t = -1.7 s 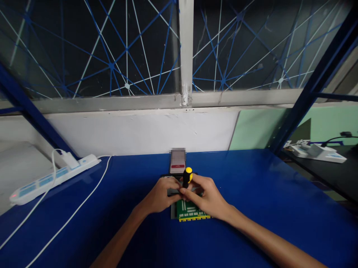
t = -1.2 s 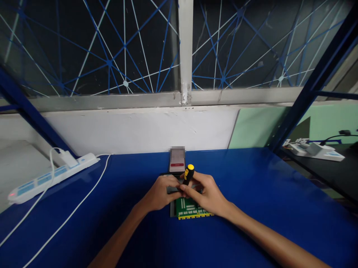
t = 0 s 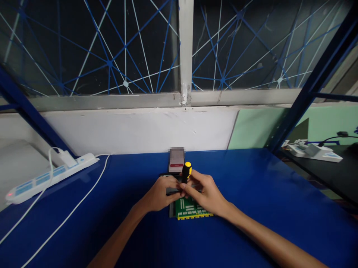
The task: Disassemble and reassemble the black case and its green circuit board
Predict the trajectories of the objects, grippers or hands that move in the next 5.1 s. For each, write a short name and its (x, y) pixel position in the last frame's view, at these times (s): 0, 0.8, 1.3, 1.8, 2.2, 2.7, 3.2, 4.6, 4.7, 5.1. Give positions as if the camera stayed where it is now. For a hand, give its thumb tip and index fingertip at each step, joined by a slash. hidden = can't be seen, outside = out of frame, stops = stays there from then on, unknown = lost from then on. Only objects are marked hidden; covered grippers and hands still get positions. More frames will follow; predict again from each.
black and yellow screwdriver: (186, 175) (192, 170) (245, 153) (236, 174) (238, 173) (224, 166) stops
green circuit board with yellow ports: (192, 208) (192, 208) (192, 208) (192, 208) (192, 208) (192, 208) (194, 204) (194, 176) stops
left hand: (184, 193)/(183, 198) (183, 195)/(184, 197) (185, 186)/(186, 188) (217, 180)/(220, 181) (200, 188)/(201, 188) (186, 224)/(188, 196) (183, 218)/(185, 197) (180, 185)/(179, 167) (179, 186)/(179, 166) (181, 179)/(180, 182)
right hand: (183, 186)/(184, 187) (186, 181)/(184, 179) (221, 160)/(226, 166) (222, 173)/(227, 177) (220, 172)/(228, 176) (223, 169)/(227, 158) (224, 167)/(228, 157) (210, 184)/(209, 164) (209, 184)/(209, 163) (210, 178)/(209, 181)

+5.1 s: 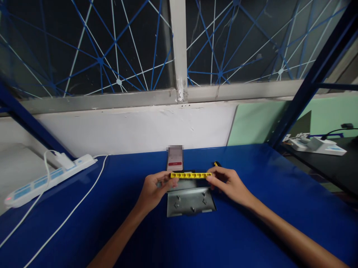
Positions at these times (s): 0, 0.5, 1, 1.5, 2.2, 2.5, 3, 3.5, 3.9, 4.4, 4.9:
black and yellow screwdriver: (217, 165) (217, 165) (217, 165) (217, 165) (217, 165) (217, 165) (217, 165) (217, 165) (223, 172) (227, 159) (226, 158)
green circuit board with yellow ports: (191, 175) (189, 178) (190, 176) (191, 174) (193, 183) (194, 203) stops
left hand: (177, 179)/(177, 182) (176, 175)/(169, 196) (173, 174)/(172, 191) (176, 181)/(177, 168) (179, 198)/(179, 178) (180, 226)/(177, 200) (180, 228)/(176, 204) (179, 226)/(181, 200) (178, 226)/(178, 203) (178, 225)/(178, 205) (179, 226)/(180, 200)
right hand: (207, 177)/(207, 180) (208, 174)/(203, 179) (209, 176)/(203, 173) (208, 183)/(207, 168) (211, 194)/(205, 173) (216, 217)/(207, 192) (217, 220)/(204, 193) (217, 176)/(217, 169) (220, 172)/(221, 171) (225, 160)/(225, 154) (224, 160)/(226, 158)

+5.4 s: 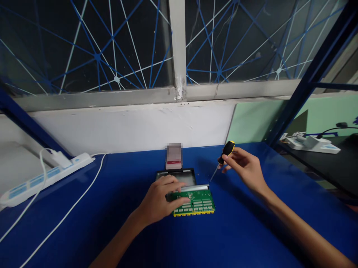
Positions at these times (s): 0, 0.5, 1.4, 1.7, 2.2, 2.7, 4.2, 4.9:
black and yellow screwdriver: (224, 158) (212, 169) (211, 172) (211, 173) (212, 174) (217, 171) (202, 188) (196, 189)
left hand: (188, 199)/(187, 187) (191, 198)/(191, 200) (190, 194)/(189, 201) (189, 194)/(188, 201) (194, 206)/(193, 194) (193, 219)/(193, 193) (193, 219)/(195, 195) (196, 206)/(196, 199)
right hand: (224, 157)/(224, 156) (214, 171)/(213, 169) (213, 180)/(212, 172) (212, 181)/(212, 174) (213, 181)/(213, 174) (218, 176)/(217, 167) (201, 197)/(197, 172) (193, 191)/(187, 169)

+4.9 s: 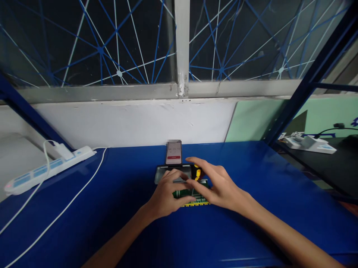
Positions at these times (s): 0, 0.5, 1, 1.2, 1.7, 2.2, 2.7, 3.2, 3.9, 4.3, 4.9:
black and yellow screwdriver: (196, 176) (196, 175) (194, 174) (195, 174) (195, 175) (196, 175) (195, 176) (194, 176) (196, 177) (199, 170) (219, 148)
left hand: (194, 197)/(195, 192) (194, 193)/(198, 197) (192, 193)/(197, 196) (194, 194)/(197, 195) (194, 194)/(198, 195) (194, 194)/(197, 195) (193, 193)/(197, 195) (192, 192)/(195, 195) (193, 192)/(197, 195) (193, 192)/(197, 192) (195, 206)/(199, 189)
right hand: (193, 182)/(187, 161) (198, 185)/(186, 161) (196, 184)/(187, 160) (197, 183)/(188, 160) (196, 184)/(188, 161) (196, 184)/(187, 162) (197, 185)/(186, 163) (197, 184)/(185, 163) (197, 186)/(187, 165) (196, 179)/(193, 157) (215, 152)/(218, 138)

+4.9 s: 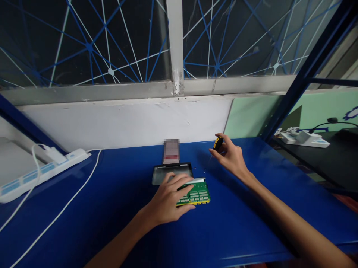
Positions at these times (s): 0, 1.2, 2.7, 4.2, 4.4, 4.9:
black and yellow screwdriver: (216, 147) (208, 156) (208, 157) (206, 162) (208, 163) (209, 164)
left hand: (193, 206)/(197, 189) (187, 185)/(188, 189) (196, 207)/(196, 184) stops
right hand: (212, 150)/(214, 137) (203, 160)/(211, 141) (206, 164)/(205, 144) (208, 166)/(199, 148) (212, 170)/(200, 157) (214, 170)/(203, 160)

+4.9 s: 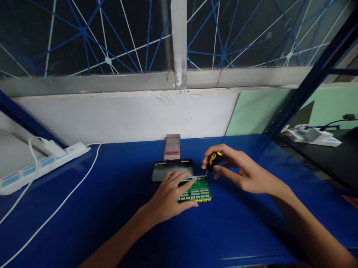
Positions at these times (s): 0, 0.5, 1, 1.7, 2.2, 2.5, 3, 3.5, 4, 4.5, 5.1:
right hand: (217, 169)/(206, 157) (209, 166)/(201, 149) (206, 169)/(203, 155) (209, 165)/(206, 149) (206, 166)/(204, 148) (207, 164)/(204, 147) (207, 166)/(205, 149) (209, 166)/(204, 149) (207, 166)/(206, 151) (206, 167)/(206, 153) (210, 165)/(205, 149)

